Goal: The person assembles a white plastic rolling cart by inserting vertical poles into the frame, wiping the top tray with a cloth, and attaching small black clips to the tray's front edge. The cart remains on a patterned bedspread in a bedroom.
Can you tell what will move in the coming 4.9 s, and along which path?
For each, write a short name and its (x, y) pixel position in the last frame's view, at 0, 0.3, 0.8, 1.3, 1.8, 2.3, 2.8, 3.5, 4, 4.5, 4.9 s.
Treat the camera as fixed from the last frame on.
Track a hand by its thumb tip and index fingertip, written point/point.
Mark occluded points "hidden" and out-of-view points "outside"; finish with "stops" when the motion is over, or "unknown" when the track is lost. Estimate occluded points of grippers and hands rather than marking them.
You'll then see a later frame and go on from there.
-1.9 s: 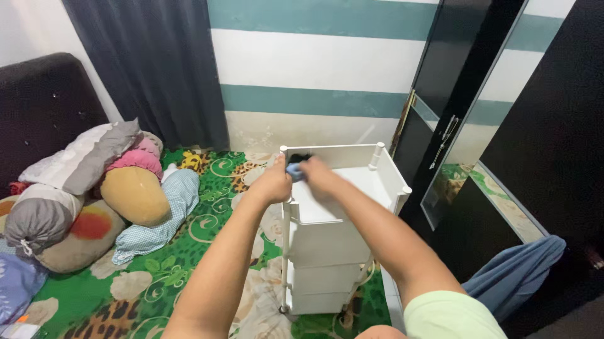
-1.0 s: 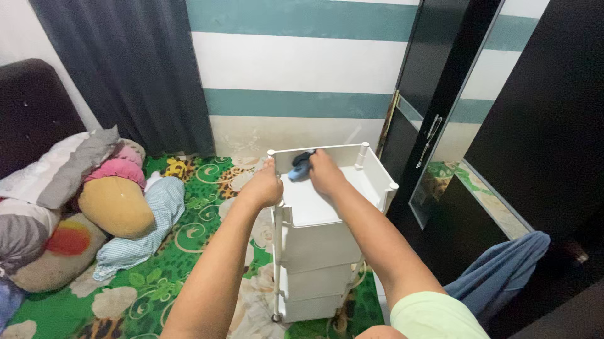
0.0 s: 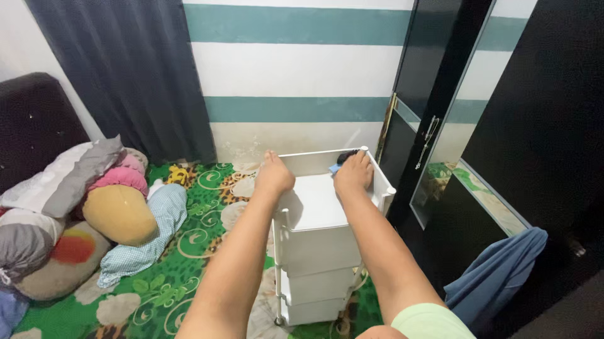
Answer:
blue and black cloth: (343, 161) (306, 170) (334, 158) (339, 163) (338, 162) (320, 169) (301, 191) (323, 184) (355, 150) (359, 165) (360, 189)
left hand: (284, 171)/(268, 151) (281, 179)/(267, 155) (283, 182)/(270, 156) (285, 186)/(273, 157) (287, 186)/(273, 157) (287, 186)/(274, 158) (288, 174)/(273, 156) (292, 172)/(274, 154) (291, 181)/(278, 155) (296, 179)/(279, 154) (296, 176)/(280, 153)
right hand: (336, 169)/(351, 159) (318, 173)/(318, 156) (333, 170)/(339, 151) (345, 162)/(349, 157) (345, 162)/(349, 160) (334, 174)/(333, 162) (306, 186)/(311, 193) (311, 200)/(319, 183) (368, 167)/(359, 144) (366, 173)/(358, 155) (371, 196)/(373, 190)

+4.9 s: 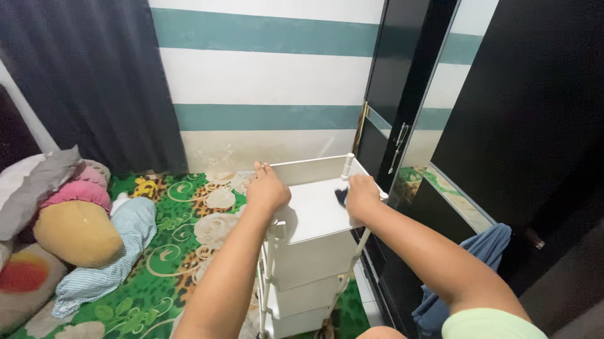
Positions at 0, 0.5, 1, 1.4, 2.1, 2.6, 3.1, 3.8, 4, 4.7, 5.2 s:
blue and black cloth: (342, 196) (326, 169) (321, 157) (311, 156) (309, 172) (320, 171) (295, 177) (295, 182) (282, 185) (313, 179) (293, 187)
left hand: (279, 186)/(261, 163) (277, 188)/(260, 163) (277, 191)/(261, 164) (278, 189)/(262, 164) (271, 189)/(259, 164) (270, 194)/(259, 166) (273, 194)/(257, 164) (261, 181)/(244, 165) (262, 182)/(246, 165) (261, 188)/(244, 165) (257, 177)/(243, 167)
right hand: (353, 202)/(355, 197) (334, 177)/(330, 167) (312, 169)/(299, 153) (311, 156)/(310, 151) (304, 185)/(311, 179) (299, 186)/(311, 186) (290, 193)/(300, 187) (288, 191)/(295, 189) (291, 194)/(294, 196) (308, 190)/(317, 184) (294, 199)/(289, 187)

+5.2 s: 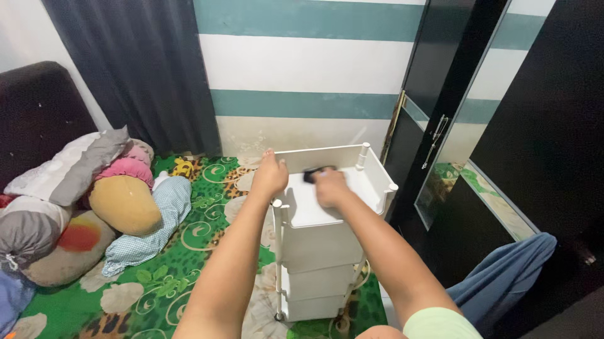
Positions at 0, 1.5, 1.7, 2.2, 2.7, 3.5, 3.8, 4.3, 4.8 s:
blue and black cloth: (316, 174) (303, 205) (357, 186) (357, 186) (332, 171) (338, 168) (313, 176) (354, 167) (362, 150)
left hand: (282, 163)/(269, 151) (282, 158)/(272, 146) (285, 161)/(275, 148) (288, 160)/(278, 145) (297, 160)/(280, 146) (297, 160)/(281, 147) (299, 160)/(282, 147) (302, 162)/(283, 147) (306, 168)/(284, 148)
right hand: (316, 187)/(313, 175) (306, 215)/(303, 211) (348, 202)/(354, 198) (341, 198)/(360, 189) (312, 182)/(330, 181) (341, 177)/(343, 166) (313, 190)/(313, 180) (362, 161)/(363, 158) (360, 157)/(361, 156)

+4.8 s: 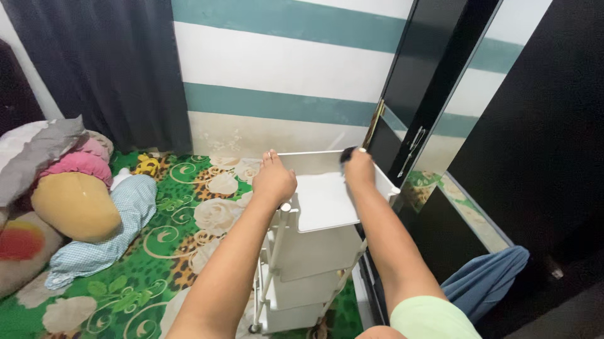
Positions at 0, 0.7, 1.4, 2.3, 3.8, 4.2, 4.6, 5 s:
blue and black cloth: (347, 156) (342, 163) (335, 167) (337, 157) (334, 163) (386, 183) (358, 186) (365, 193)
left hand: (291, 173)/(268, 151) (288, 182)/(270, 150) (290, 185)/(270, 152) (290, 184)/(269, 154) (276, 175)/(263, 151) (281, 180)/(268, 156) (284, 181)/(270, 156) (269, 172)/(257, 149)
right hand: (346, 163)/(346, 162) (344, 162)/(347, 160) (342, 164)/(347, 164) (310, 159)/(312, 157) (317, 173)/(340, 152) (361, 177)/(361, 169) (363, 194)/(353, 168) (370, 188)/(356, 184)

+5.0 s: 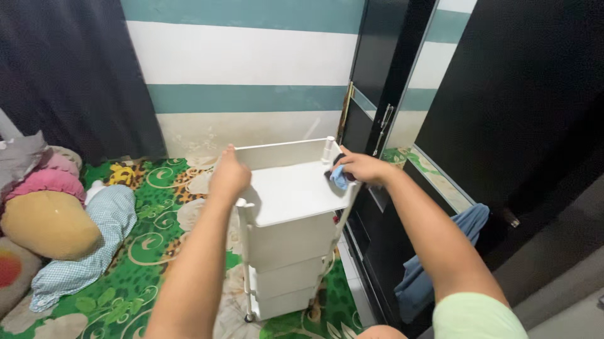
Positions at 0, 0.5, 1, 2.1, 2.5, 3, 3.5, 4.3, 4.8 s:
white plastic rolling cart: (291, 232) (277, 222) (279, 223) (283, 219) (277, 209) (285, 212) (300, 220) (303, 223) (305, 224)
blue and black cloth: (340, 174) (337, 171) (327, 177) (348, 152) (331, 115) (315, 161) (365, 167) (339, 172) (341, 167)
left hand: (242, 164)/(228, 143) (298, 186)/(289, 176) (298, 185)/(290, 179) (227, 140)/(224, 139) (211, 137)/(216, 144) (248, 148)/(244, 145) (277, 150)/(275, 146) (286, 156)/(279, 153) (285, 159)/(277, 156)
right hand: (344, 169)/(330, 167) (332, 181)/(338, 177) (322, 184)/(328, 176) (333, 165)/(329, 159) (328, 138)/(325, 123) (323, 176)/(323, 163) (351, 167)/(372, 162) (324, 179)/(337, 176) (342, 168)/(348, 167)

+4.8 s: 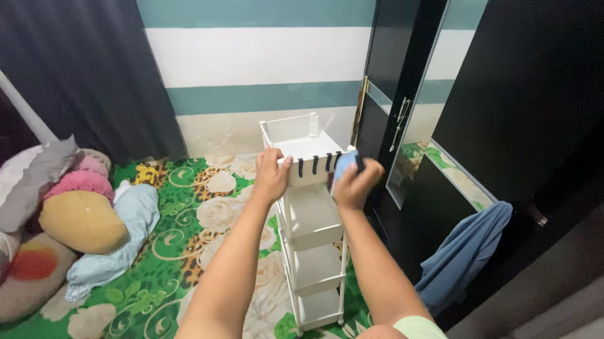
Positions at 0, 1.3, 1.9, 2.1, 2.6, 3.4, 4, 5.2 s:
blue and black cloth: (346, 166) (339, 168) (319, 174) (320, 173) (350, 176) (342, 190) (340, 141) (319, 154)
small black clip: (315, 165) (315, 165) (299, 172) stops
small black clip: (328, 162) (325, 166) (315, 170) (311, 172) (301, 176) stops
small black clip: (337, 159) (331, 162) (323, 167) (320, 168) (313, 173) (313, 173) (313, 173) hidden
left hand: (291, 160)/(283, 157) (296, 166)/(281, 166) (280, 161)/(281, 164) (283, 161)/(281, 165) (285, 162)/(282, 165) (288, 163)/(283, 165) (295, 165)/(288, 169) (283, 164)/(273, 165)
right hand: (348, 166)/(354, 165) (346, 154)/(349, 151) (314, 172)/(316, 165) (316, 171)/(316, 167) (374, 157)/(375, 153) (353, 166)/(346, 165) (356, 123)/(350, 123) (325, 164)/(334, 147)

